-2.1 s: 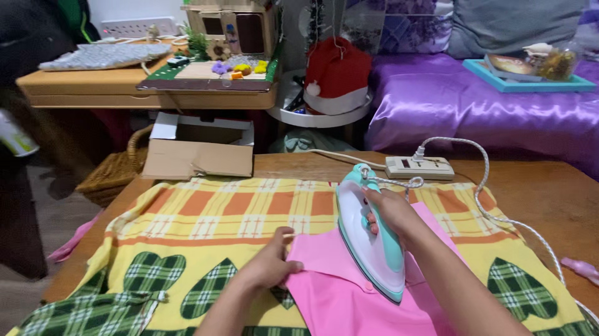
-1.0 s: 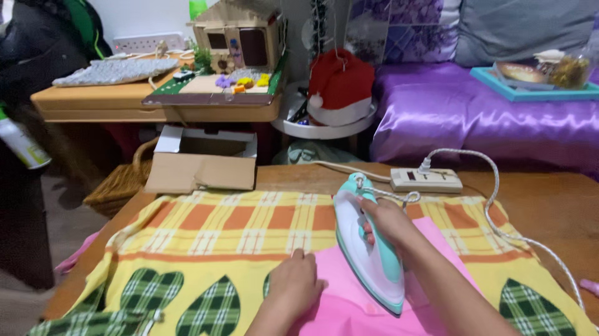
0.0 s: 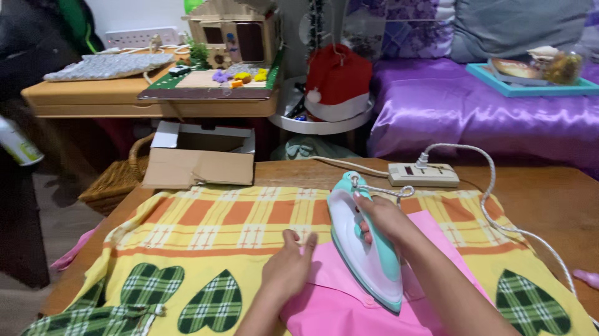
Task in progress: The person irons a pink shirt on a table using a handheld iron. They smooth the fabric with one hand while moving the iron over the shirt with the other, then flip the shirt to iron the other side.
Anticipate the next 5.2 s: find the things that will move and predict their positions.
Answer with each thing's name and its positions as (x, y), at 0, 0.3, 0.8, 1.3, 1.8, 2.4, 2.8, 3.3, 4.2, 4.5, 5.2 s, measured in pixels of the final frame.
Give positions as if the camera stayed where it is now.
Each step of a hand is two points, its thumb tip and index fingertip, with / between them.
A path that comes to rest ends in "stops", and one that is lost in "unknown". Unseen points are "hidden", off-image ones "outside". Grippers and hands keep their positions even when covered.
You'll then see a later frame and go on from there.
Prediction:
teal and white iron: (365, 243) (363, 236) (363, 241) (361, 243) (361, 229) (360, 219) (361, 225) (360, 233) (354, 234) (350, 241) (334, 241)
left hand: (314, 237)/(294, 241) (332, 256)/(301, 245) (325, 253)/(296, 227) (324, 251)/(293, 227) (327, 252)/(294, 228) (314, 240)/(289, 228) (306, 238)/(284, 230) (317, 241)/(288, 225) (301, 252)/(278, 231) (299, 251)/(276, 230) (296, 252)/(272, 230)
right hand: (357, 192)/(355, 215) (357, 184)/(354, 206) (356, 190)/(351, 211) (357, 192)/(352, 214) (358, 180)/(356, 191) (349, 201)/(356, 200) (345, 213)/(355, 218) (347, 228)/(355, 227) (332, 218)/(339, 223) (332, 229)/(341, 230) (316, 235)/(327, 235)

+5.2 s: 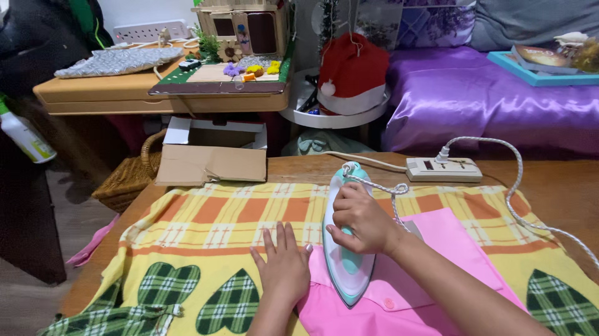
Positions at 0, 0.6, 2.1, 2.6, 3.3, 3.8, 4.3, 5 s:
teal and white iron: (349, 235) (346, 236) (338, 220) (327, 230) (317, 228) (317, 228) (312, 238) (329, 226)
left hand: (309, 246)/(284, 224) (307, 269)/(295, 234) (290, 241)/(279, 219) (246, 211)/(268, 198) (240, 214)/(268, 195) (233, 216)/(261, 196) (240, 214)/(265, 197) (294, 227)/(276, 211)
right hand: (331, 229)/(342, 229) (326, 226)/(336, 228) (315, 200)/(327, 205) (302, 214)/(316, 216) (294, 218)/(304, 219) (296, 217)/(308, 218) (294, 228)/(306, 227) (311, 216)/(322, 216)

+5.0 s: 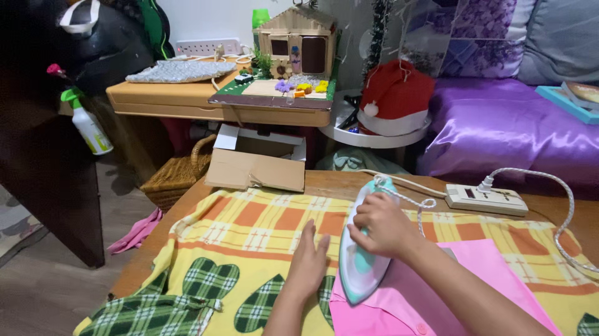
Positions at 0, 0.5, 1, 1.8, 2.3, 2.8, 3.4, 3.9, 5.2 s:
teal and white iron: (367, 243) (376, 250) (382, 260) (385, 267) (386, 268) (397, 237) (384, 230) (399, 253) (425, 273)
left hand: (329, 239)/(311, 223) (343, 259)/(319, 230) (343, 263)/(322, 233) (342, 263)/(325, 237) (347, 265)/(334, 248) (350, 264)/(341, 256) (358, 272)/(348, 257) stops
right hand: (350, 231)/(360, 232) (360, 241)/(371, 243) (367, 252)/(380, 253) (371, 264)/(384, 261) (374, 263)/(386, 261) (393, 237)/(397, 230) (377, 222)/(396, 185) (394, 253)/(402, 209) (436, 247)/(430, 229)

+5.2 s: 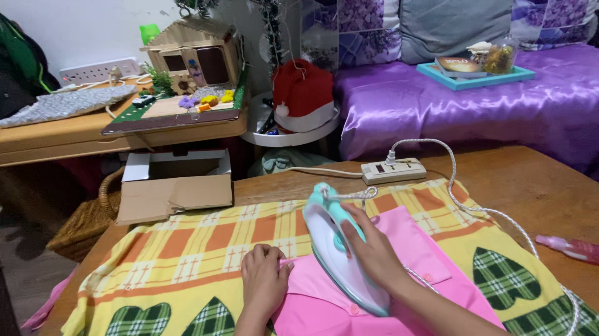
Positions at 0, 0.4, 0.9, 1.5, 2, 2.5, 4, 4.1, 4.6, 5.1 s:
teal and white iron: (343, 250) (337, 240) (345, 255) (322, 247) (318, 233) (342, 225) (473, 232) (480, 218) stops
pink shirt: (376, 285) (376, 285) (376, 285) (376, 285) (376, 285) (376, 285) (376, 285) (376, 285) (319, 244) (318, 261)
left hand: (291, 265)/(281, 256) (291, 265)/(281, 256) (288, 266)/(281, 260) (284, 260)/(279, 258) (285, 260)/(279, 259) (281, 265)/(276, 260) (314, 258)/(297, 256) (308, 265)/(293, 261) (245, 201)/(227, 197) outside/(276, 310)
right hand: (345, 224)/(344, 208) (341, 217)/(343, 201) (349, 231)/(348, 214) (320, 218)/(324, 202) (312, 209)/(319, 193) (339, 202)/(336, 186) (441, 201)/(437, 192) (398, 213)/(388, 201) (345, 158)/(341, 149) (408, 307)/(380, 289)

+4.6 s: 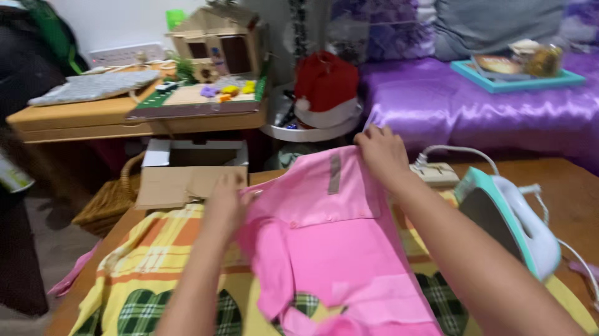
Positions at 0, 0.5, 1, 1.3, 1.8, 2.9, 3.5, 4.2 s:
pink shirt: (332, 245) (331, 261) (340, 270) (338, 257) (336, 264) (317, 266) stops
left hand: (260, 196)/(243, 190) (278, 333)/(286, 306) (270, 307)/(274, 291) (273, 275)/(268, 283) (272, 295)/(263, 296) (339, 304)/(339, 276) (367, 332)/(371, 293) (387, 306)/(389, 277)
right hand: (364, 157)/(361, 148) (423, 317)/(394, 296) (424, 293)/(411, 286) (409, 251)/(404, 258) (417, 282)/(416, 247) (412, 287)/(413, 277) (419, 276)/(420, 250) (417, 279)/(415, 259)

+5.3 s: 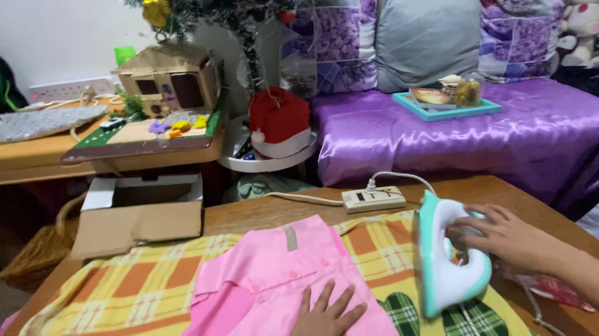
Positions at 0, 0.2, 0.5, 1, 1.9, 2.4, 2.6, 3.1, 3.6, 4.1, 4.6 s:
teal and white iron: (450, 256) (437, 254) (448, 276) (386, 316) (389, 321) (377, 297) (379, 291) (379, 291) (379, 291) (377, 288) (388, 315)
left hand: (355, 332)/(359, 304) outside/(356, 316) (299, 287)/(308, 277) (317, 294)/(307, 263) (341, 331)/(309, 271) (331, 306)/(313, 269) (331, 303)/(315, 265) (329, 306)/(315, 268) (321, 290)/(313, 258) (305, 272)/(299, 252) outside/(312, 272)
right hand: (500, 259)/(458, 241) (483, 271)/(460, 250) (457, 260)/(482, 247) (365, 289)/(384, 268) (361, 270)/(378, 261) (361, 268)/(367, 237) outside (543, 298)/(535, 290) (399, 263)/(393, 257) (356, 265)/(369, 248) (368, 288)/(384, 267)

